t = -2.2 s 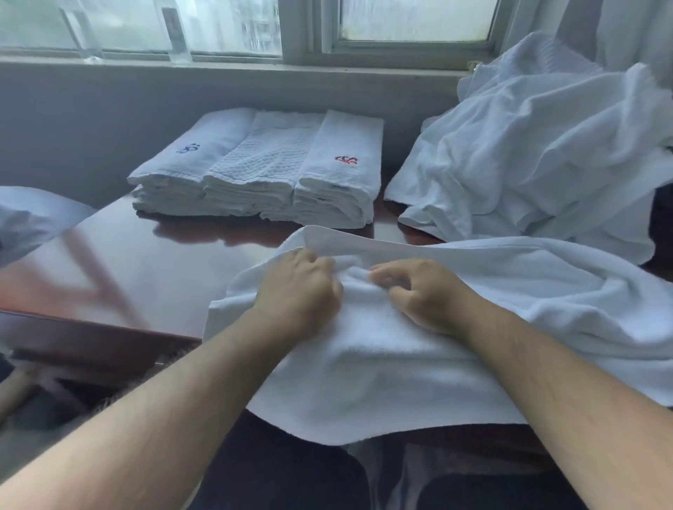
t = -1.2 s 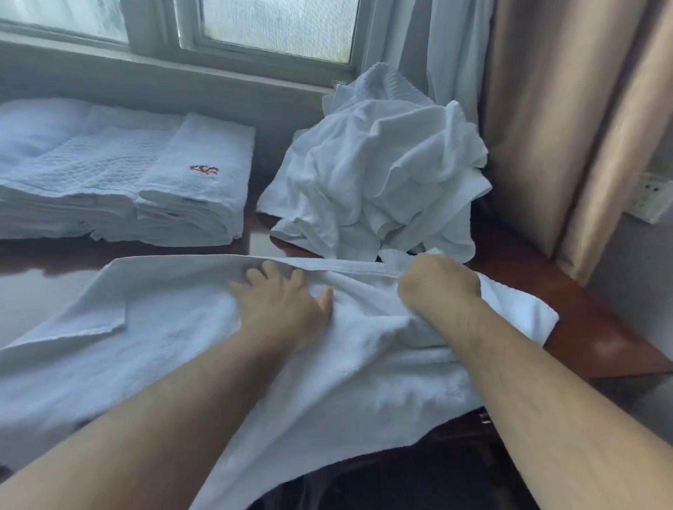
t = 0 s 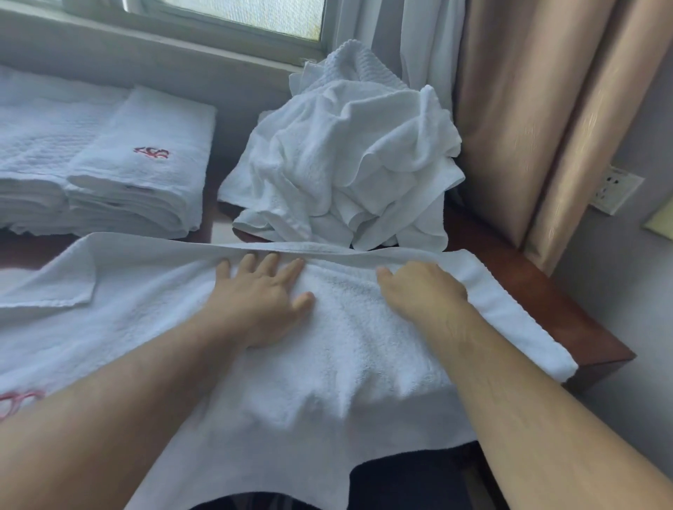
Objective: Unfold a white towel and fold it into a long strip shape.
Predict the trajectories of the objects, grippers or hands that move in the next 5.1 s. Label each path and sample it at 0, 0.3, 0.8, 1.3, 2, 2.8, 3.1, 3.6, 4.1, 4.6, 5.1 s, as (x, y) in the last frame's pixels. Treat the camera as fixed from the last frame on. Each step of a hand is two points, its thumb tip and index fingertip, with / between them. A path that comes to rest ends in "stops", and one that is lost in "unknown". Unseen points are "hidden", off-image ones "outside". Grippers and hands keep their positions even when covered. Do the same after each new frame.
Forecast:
white towel with red flower logo: (279, 352) (281, 352) (284, 337) (273, 339) (294, 359) (299, 356) (300, 362) (299, 360) (302, 364) (301, 368) (296, 366)
left hand: (310, 289)/(300, 254) (312, 285)/(302, 261) (303, 249)/(305, 229) (322, 218)/(323, 212) (367, 307)/(346, 285) (342, 285)/(339, 280) (346, 313)/(348, 301) (368, 314)/(364, 309) (374, 295)/(353, 310) (393, 332)/(369, 335) (392, 342)/(371, 336)
right hand: (391, 264)/(405, 284) (386, 241)/(406, 267) (390, 246)/(402, 258) (438, 227)/(427, 224) (451, 262)/(441, 258) (454, 253)/(447, 251) (482, 265)/(478, 265) (463, 278)/(455, 277) (513, 288)/(506, 267) (525, 294)/(509, 287) (421, 293)/(423, 290)

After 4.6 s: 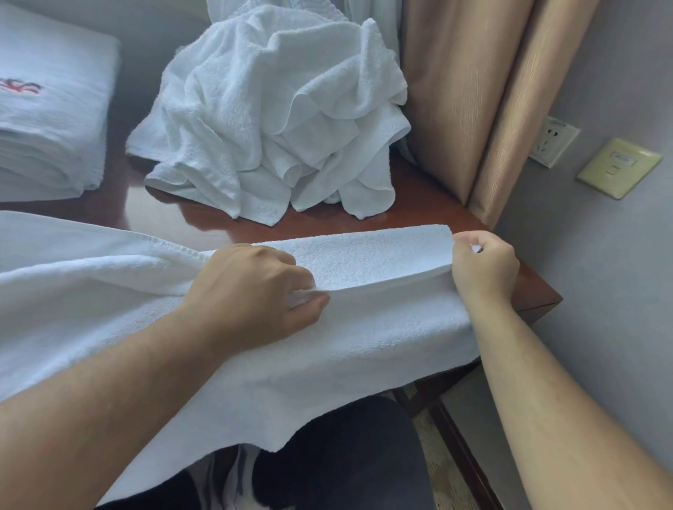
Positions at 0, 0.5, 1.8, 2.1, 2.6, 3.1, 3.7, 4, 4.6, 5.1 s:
white towel with red flower logo: (231, 336) (225, 336) (186, 330) (190, 324) (155, 348) (160, 339) (154, 347) (152, 349) (166, 337) (177, 342)
left hand: (324, 290)/(302, 296) (324, 300)/(306, 297) outside outside outside outside outside outside outside (290, 293)/(278, 246)
right hand: (465, 245)/(451, 240) (362, 250)/(367, 248) outside outside outside outside outside outside (105, 269)/(129, 230) (342, 251)/(373, 233)

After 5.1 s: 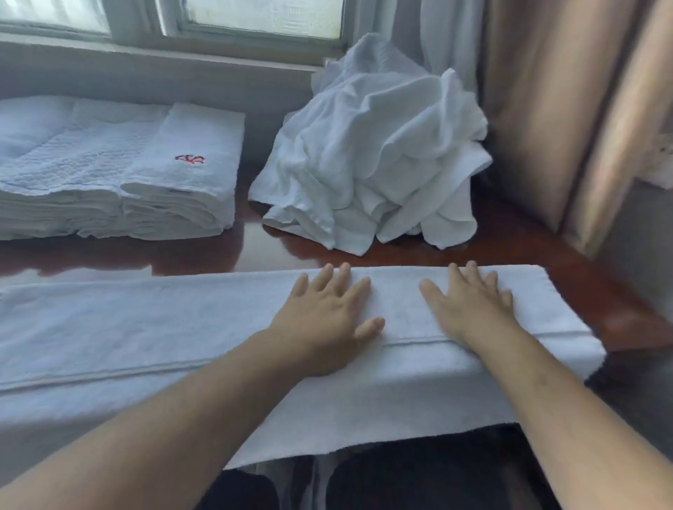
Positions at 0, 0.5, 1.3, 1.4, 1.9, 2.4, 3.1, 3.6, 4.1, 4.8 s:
white towel with red flower logo: (284, 352) (304, 346) (331, 339) (331, 339) (332, 338) (330, 339) (310, 342) (329, 325) (319, 323) (306, 339)
left hand: (380, 315)/(367, 273) (441, 317)/(418, 269) (443, 306)/(448, 321) (451, 309)/(451, 321) (491, 327)/(484, 322) (505, 341)/(505, 318) (468, 338)/(443, 360) (449, 260)/(418, 271) (424, 266)/(410, 272) (73, 378)/(107, 362)
right hand: (425, 279)/(454, 262) (477, 263)/(495, 253) (610, 325)/(597, 303) (612, 334)/(594, 306) (607, 336)/(600, 306) (556, 378)/(544, 389) (601, 306)/(580, 278) (586, 248)/(608, 291) (518, 257)/(530, 260) (179, 449)/(164, 404)

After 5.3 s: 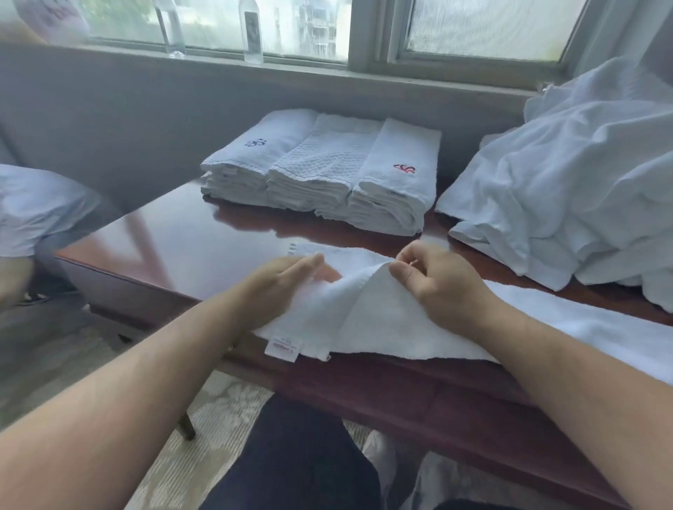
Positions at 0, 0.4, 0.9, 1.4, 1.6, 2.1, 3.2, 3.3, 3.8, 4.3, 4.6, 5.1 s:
white towel with red flower logo: (478, 321) (479, 319) (477, 315) (471, 313) (472, 316) (475, 320) (468, 317) (468, 316) (475, 318) (489, 322) (449, 313) (468, 326)
left hand: (322, 256)/(340, 283) (305, 319)/(315, 276) (293, 245)/(300, 255) (288, 240)/(278, 264) (274, 248)/(271, 266) (292, 252)/(289, 237) (414, 288)/(419, 269) (401, 279)/(412, 263) (474, 332)/(470, 311) (499, 327)/(482, 288) (635, 395)/(625, 337) (623, 354)/(647, 346)
right hand: (389, 262)/(398, 275) (396, 268)/(406, 279) (392, 253)/(399, 258) (389, 252)/(395, 257) (379, 255)/(392, 259) (424, 268)/(451, 287) (512, 277)/(525, 298) (509, 275)/(521, 296) (535, 282)/(567, 306) (556, 294)/(591, 316) outside outside

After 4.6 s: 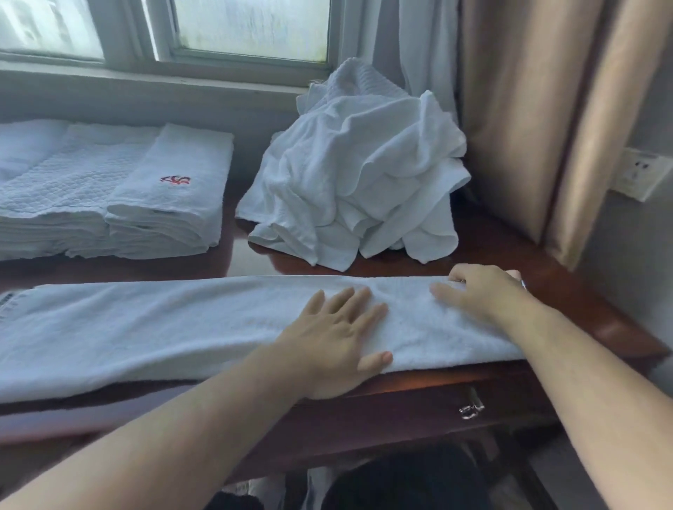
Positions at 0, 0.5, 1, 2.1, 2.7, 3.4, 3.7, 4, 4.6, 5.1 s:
white towel with red flower logo: (247, 326) (270, 332) (274, 330) (284, 358) (189, 342) (135, 342) (130, 350) (124, 353) (135, 358) (148, 347)
left hand: (390, 350)/(385, 299) (383, 315)/(400, 301) (394, 324)/(391, 288) (361, 292)/(378, 289) (79, 313)/(107, 315) outside/(22, 303) outside outside (87, 351)/(105, 307) (93, 344)/(113, 300)
right hand: (434, 277)/(454, 295) (456, 268)/(465, 265) (514, 335)/(520, 315) (518, 270)/(513, 278) (80, 269)/(113, 310) (73, 363)/(81, 352) outside/(33, 371) (1, 374)/(37, 371) (130, 344)/(154, 306) (203, 316)/(204, 291)

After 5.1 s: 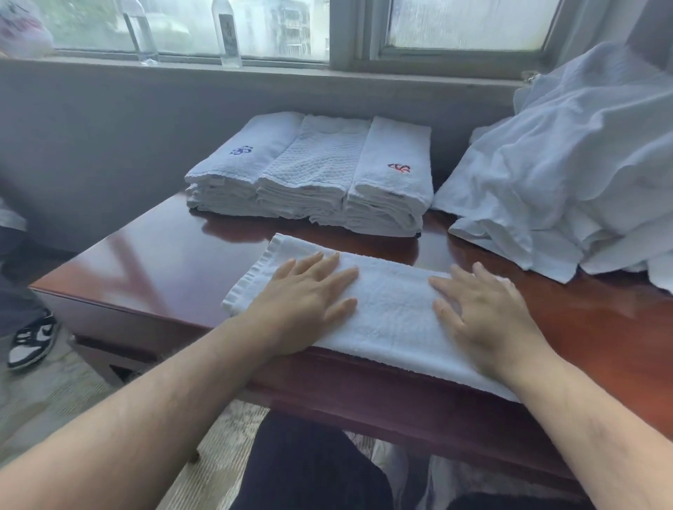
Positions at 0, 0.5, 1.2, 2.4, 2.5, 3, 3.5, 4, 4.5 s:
white towel with red flower logo: (384, 310) (383, 310) (426, 280) (325, 192) (320, 180) (322, 117) (333, 152) (324, 157) (324, 161)
left hand: (355, 296)/(360, 264) (392, 383)/(406, 305) (396, 258)/(409, 257) (293, 217)/(307, 214) (285, 196)/(300, 198) (287, 114)/(296, 133) (303, 145)/(295, 171) (293, 147)/(275, 167) (322, 132)/(314, 122)
right hand: (436, 296)/(428, 273) (483, 298)/(496, 270) (520, 157)/(517, 155) (360, 103)/(336, 113) (355, 94)/(336, 107) (351, 61)/(338, 71) (351, 125)/(350, 128) (350, 126)/(348, 125) (332, 110)/(335, 118)

